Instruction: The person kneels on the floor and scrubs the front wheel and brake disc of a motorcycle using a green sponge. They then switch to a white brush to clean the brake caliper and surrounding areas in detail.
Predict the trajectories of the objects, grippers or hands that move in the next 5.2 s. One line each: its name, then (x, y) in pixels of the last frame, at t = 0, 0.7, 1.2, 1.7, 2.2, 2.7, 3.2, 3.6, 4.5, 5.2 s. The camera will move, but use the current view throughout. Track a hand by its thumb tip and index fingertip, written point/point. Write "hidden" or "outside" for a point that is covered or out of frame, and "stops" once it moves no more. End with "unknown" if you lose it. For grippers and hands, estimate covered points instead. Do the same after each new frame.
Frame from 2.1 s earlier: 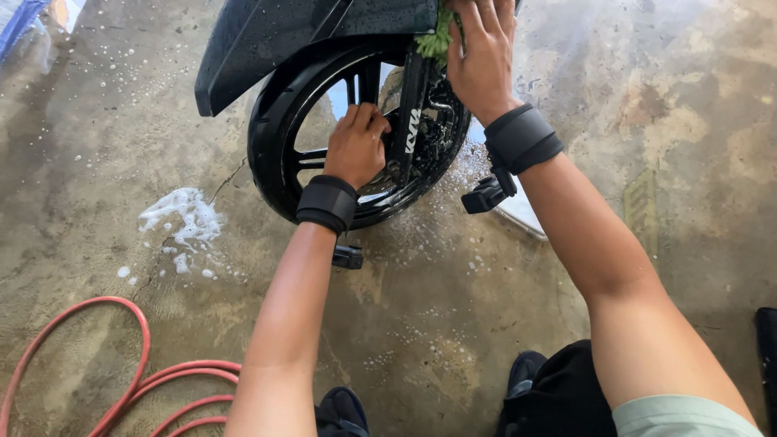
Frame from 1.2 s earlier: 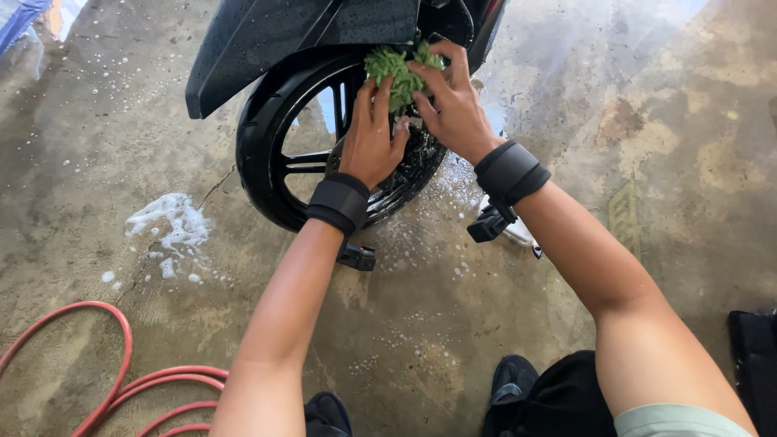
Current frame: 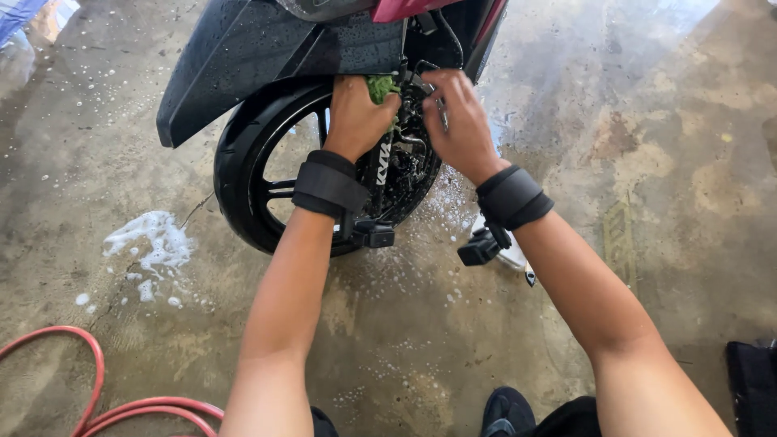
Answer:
green chenille sponge: (382, 91) (385, 101) (385, 96) (387, 101) (403, 74) (376, 90) (407, 72) (400, 78) (401, 76) (386, 97)
left hand: (394, 93)/(370, 65) (380, 87)/(379, 68) (386, 94)/(380, 82) (398, 120)/(369, 69) (385, 95)/(364, 70) (366, 100)/(362, 79) (387, 105)/(361, 58) (368, 99)/(364, 72) (376, 94)/(357, 59) (382, 122)/(374, 77)
right hand: (430, 103)/(427, 78) (426, 64)/(398, 44) (421, 61)/(405, 42) (433, 58)/(426, 50) (441, 63)/(441, 68) (424, 72)/(418, 22) (434, 73)/(427, 32) (433, 73)/(428, 32) (430, 77)/(427, 44) (424, 81)/(418, 39)

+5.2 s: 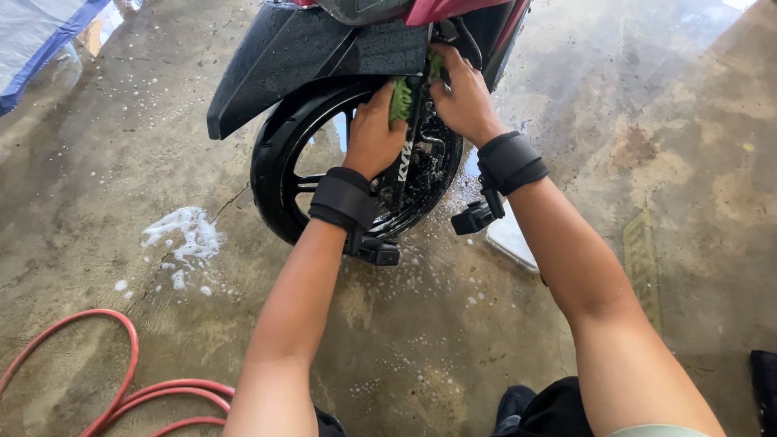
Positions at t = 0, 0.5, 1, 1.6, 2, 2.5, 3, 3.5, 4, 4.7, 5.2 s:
green chenille sponge: (403, 97) (389, 133) (389, 99) (384, 130) (385, 108) (398, 111) (392, 170) (395, 149) (420, 115) (414, 139) (422, 72)
left hand: (399, 121)/(392, 79) (381, 154)/(385, 118) (387, 113)/(387, 76) (372, 147)/(384, 116) (374, 126)/(382, 93) (389, 126)/(392, 94) (381, 175)/(378, 165) (382, 179)/(380, 158) (397, 177)/(388, 131) (392, 163)/(385, 136) (393, 152)/(385, 127)
right hand: (439, 82)/(435, 43) (441, 92)/(430, 51) (448, 96)/(432, 66) (433, 113)/(415, 87) (383, 134)/(392, 85) (419, 111)/(403, 90) (408, 178)/(393, 164) (416, 159)/(407, 145) (422, 137)/(433, 112) (422, 159)/(424, 129) (428, 88)/(436, 49)

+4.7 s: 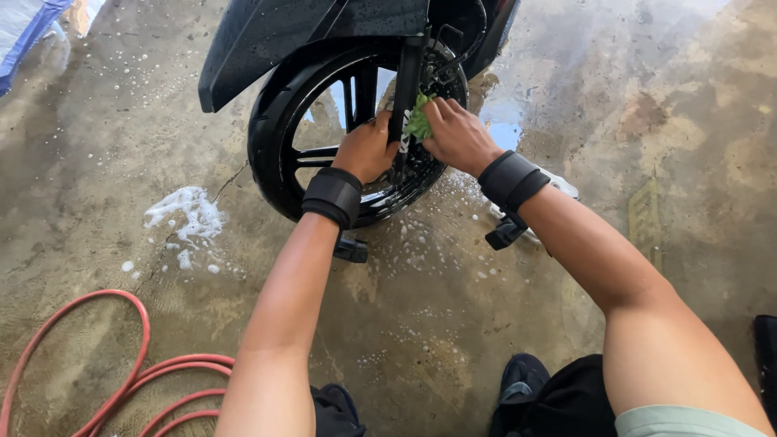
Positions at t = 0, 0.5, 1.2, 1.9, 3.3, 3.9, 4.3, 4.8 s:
green chenille sponge: (419, 118) (426, 45) (418, 107) (481, 167) (514, 202) stops
white-bristled brush with black-tipped handle: hidden hidden hidden hidden (525, 182) (492, 54) (433, 84) (414, 146)
left hand: (395, 144)/(388, 115) (396, 132)/(388, 106) (391, 137)/(386, 106) (453, 162)/(450, 160) (492, 213)/(494, 203) (408, 132)/(414, 129) (378, 144)/(385, 132) (381, 149)/(384, 123)
right hand: (426, 139)/(429, 107) (432, 62)/(441, 19) (425, 121)/(425, 91) (483, 177)/(472, 155) (513, 190)/(525, 191) (497, 39)/(497, 44) (439, 101)/(440, 85) (422, 168)/(420, 154)

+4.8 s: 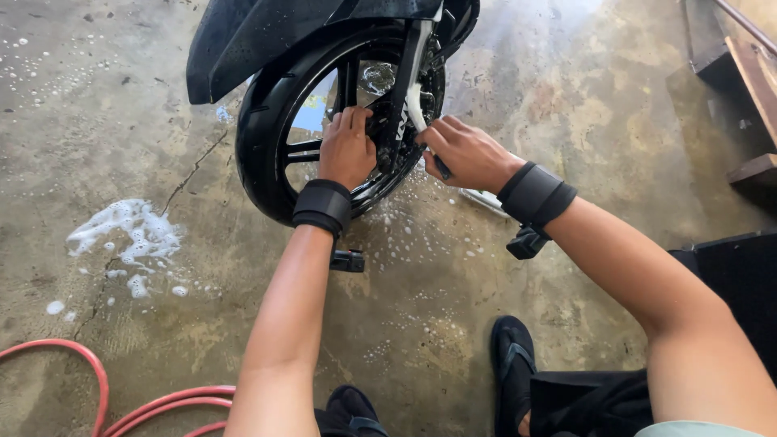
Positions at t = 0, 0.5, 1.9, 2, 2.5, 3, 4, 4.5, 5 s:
white-bristled brush with black-tipped handle: (425, 131) (410, 156) (439, 156) (442, 148) (444, 121) (437, 130) (435, 154) (442, 137) (431, 153)
left hand: (365, 141)/(368, 114) (364, 142)/(368, 108) (389, 157)/(373, 105) stops
right hand: (426, 154)/(423, 140) (420, 169)/(405, 157) (446, 167)/(431, 153) (445, 152)/(433, 140) (441, 118)/(435, 108) (434, 140)/(436, 124) (434, 161)/(434, 152) (441, 146)/(444, 136) (431, 162)/(432, 154)

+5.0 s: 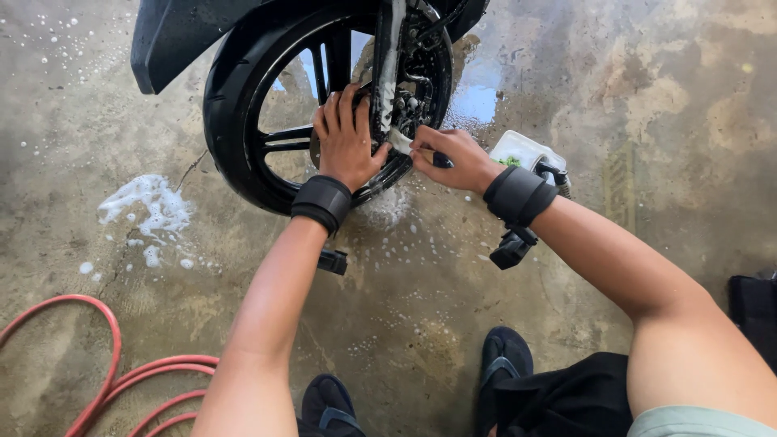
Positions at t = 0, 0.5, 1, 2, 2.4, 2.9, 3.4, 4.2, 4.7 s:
white-bristled brush with black-tipped handle: (416, 149) (450, 122) (436, 148) (457, 99) (435, 106) (457, 64) (438, 92) (426, 40) (428, 94)
left hand: (386, 144)/(364, 98) (385, 145)/(363, 99) (386, 143)/(364, 97) (388, 143)/(366, 97) (387, 143)/(365, 97) (387, 143)/(365, 97) (386, 142)/(365, 97) (390, 123)/(360, 64) (394, 120)/(372, 54)
right hand: (414, 159)/(418, 150) (447, 135)/(453, 128) (430, 165)/(438, 158) (451, 105)/(459, 100) (426, 112)/(427, 104) (449, 68)/(455, 59) (432, 103)/(438, 97) (412, 47)/(407, 21) (416, 95)/(420, 81)

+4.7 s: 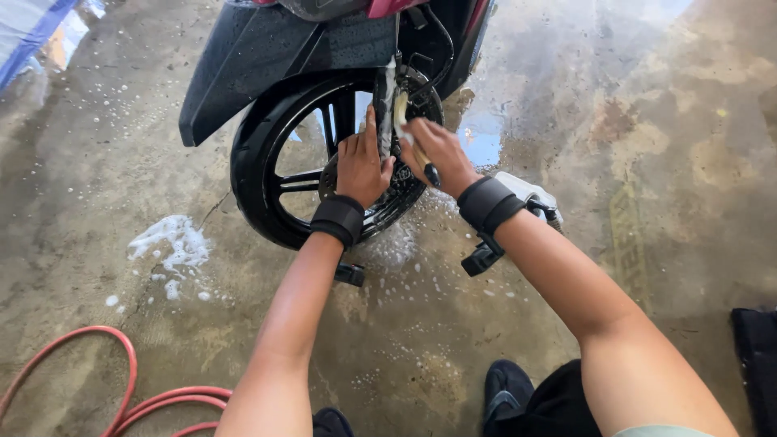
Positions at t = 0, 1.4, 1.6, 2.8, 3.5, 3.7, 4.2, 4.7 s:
white-bristled brush with black-tipped handle: (413, 141) (417, 139) (418, 138) (418, 141) (427, 109) (422, 122) (416, 136) (423, 120)
right hand: (403, 142)/(406, 131) (407, 141)/(408, 131) (406, 140)/(406, 131) (407, 145)/(410, 138) (413, 104)/(416, 93) (410, 122)/(412, 111) (404, 141)/(407, 129) (408, 117)/(407, 106)

